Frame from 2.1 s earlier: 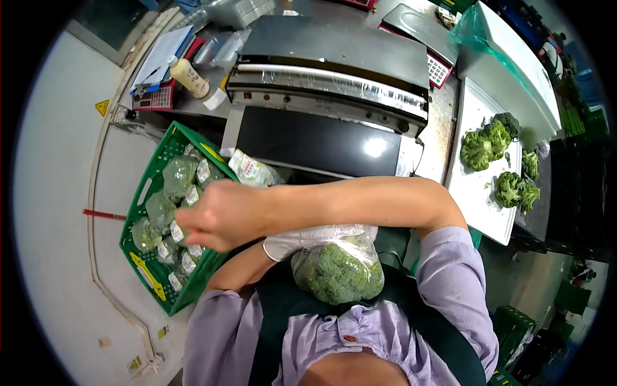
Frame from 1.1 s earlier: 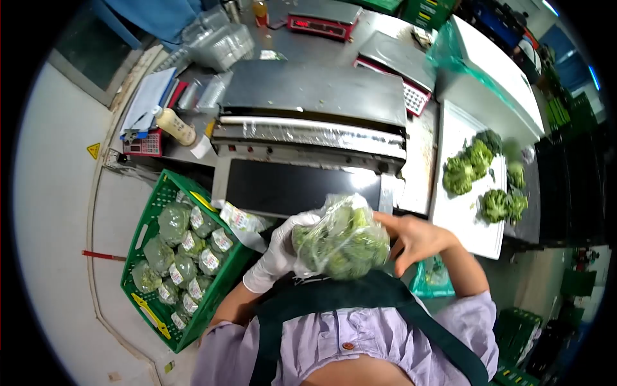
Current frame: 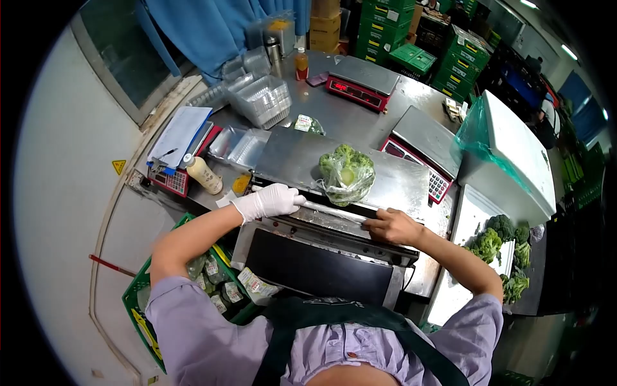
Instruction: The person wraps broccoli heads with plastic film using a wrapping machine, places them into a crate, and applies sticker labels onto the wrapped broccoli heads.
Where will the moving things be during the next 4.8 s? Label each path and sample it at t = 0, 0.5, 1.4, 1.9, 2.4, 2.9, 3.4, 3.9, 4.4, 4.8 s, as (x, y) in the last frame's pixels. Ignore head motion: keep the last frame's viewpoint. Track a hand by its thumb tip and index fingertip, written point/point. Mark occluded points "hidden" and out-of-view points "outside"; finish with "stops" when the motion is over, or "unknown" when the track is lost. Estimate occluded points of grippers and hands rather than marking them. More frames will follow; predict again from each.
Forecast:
film-wrapped broccoli head: (346, 175) (346, 175) (328, 286) (330, 294) (348, 276) (305, 358) (210, 372) (200, 382) (222, 376) (229, 358)
sheet of clear plastic film: (331, 209) (355, 159) (329, 252) (322, 276) (345, 267) (314, 346) (191, 360) (190, 378) (223, 375) (231, 358)
left hand: (293, 207)/(298, 203) (293, 150)/(297, 144) (317, 272)/(323, 284) (287, 291)/(292, 303) (323, 270)/(323, 263) (289, 364)/(293, 335) (187, 354)/(190, 352) (162, 350)/(174, 351) outside/(180, 349) (198, 380)/(191, 344)
right hand: (377, 235)/(375, 227) (423, 178)/(421, 144) (344, 277)/(344, 292) (368, 299)/(372, 313) (359, 272)/(359, 266) (307, 299)/(322, 292) (149, 344)/(154, 334) (144, 375)/(149, 361) (186, 358)/(195, 367) (219, 342)/(217, 339)

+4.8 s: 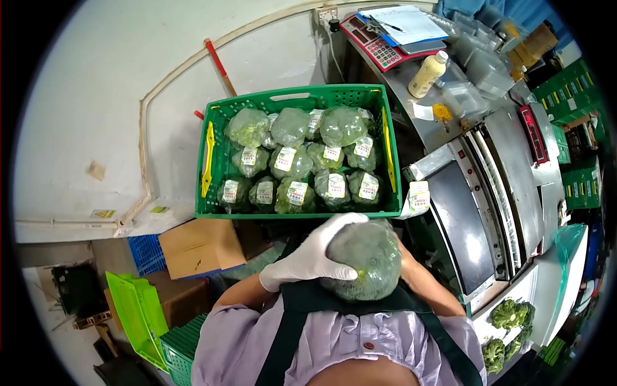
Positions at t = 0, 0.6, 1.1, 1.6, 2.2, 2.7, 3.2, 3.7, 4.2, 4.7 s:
film-wrapped broccoli head: (363, 260) (315, 161) stops
sheet of clear plastic film: (363, 260) (315, 161) stops
strip of sticker labels: (417, 199) (417, 199) (421, 201) (405, 207) (331, 234) (295, 216) (292, 214) (269, 228) (275, 225) (240, 197)
white sticker label: hidden hidden hidden (396, 207) (355, 144) (349, 132) (343, 123) stops
white sticker label: hidden hidden hidden hidden hidden hidden (311, 198) (315, 167) stops
white sticker label: hidden hidden hidden hidden hidden hidden hidden (273, 212) (277, 198) (284, 122)
left hand: (357, 279)/(362, 221) (308, 152)/(299, 144) (388, 198)/(389, 185) (404, 216)/(405, 206) (338, 222)/(339, 208) (297, 210)/(297, 205) (299, 209)/(290, 212) (276, 228)/(277, 221) (281, 204)/(280, 194) (248, 210)/(252, 209)
right hand: (372, 235)/(361, 229) (405, 217)/(419, 208) (417, 207)/(414, 207) (396, 229)/(400, 227) (361, 131)/(371, 138) (326, 121)/(335, 99) (309, 201)/(313, 202) (313, 151)/(319, 132) (292, 196)/(288, 189) (289, 119)/(300, 113)

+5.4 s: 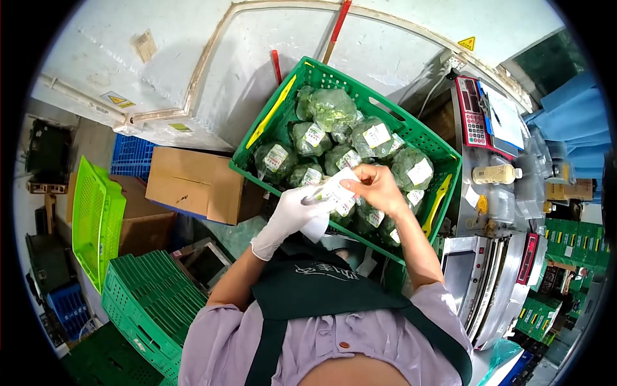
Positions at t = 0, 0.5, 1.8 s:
strip of sticker labels: (329, 200) (327, 210) (252, 212)
white sticker label: (341, 184) (338, 200) (332, 90)
left hand: (326, 207)/(324, 188) (307, 189)/(314, 182) (246, 215)/(245, 203)
right hand: (343, 184)/(343, 181) (347, 191)/(351, 189) (333, 65)/(343, 65)

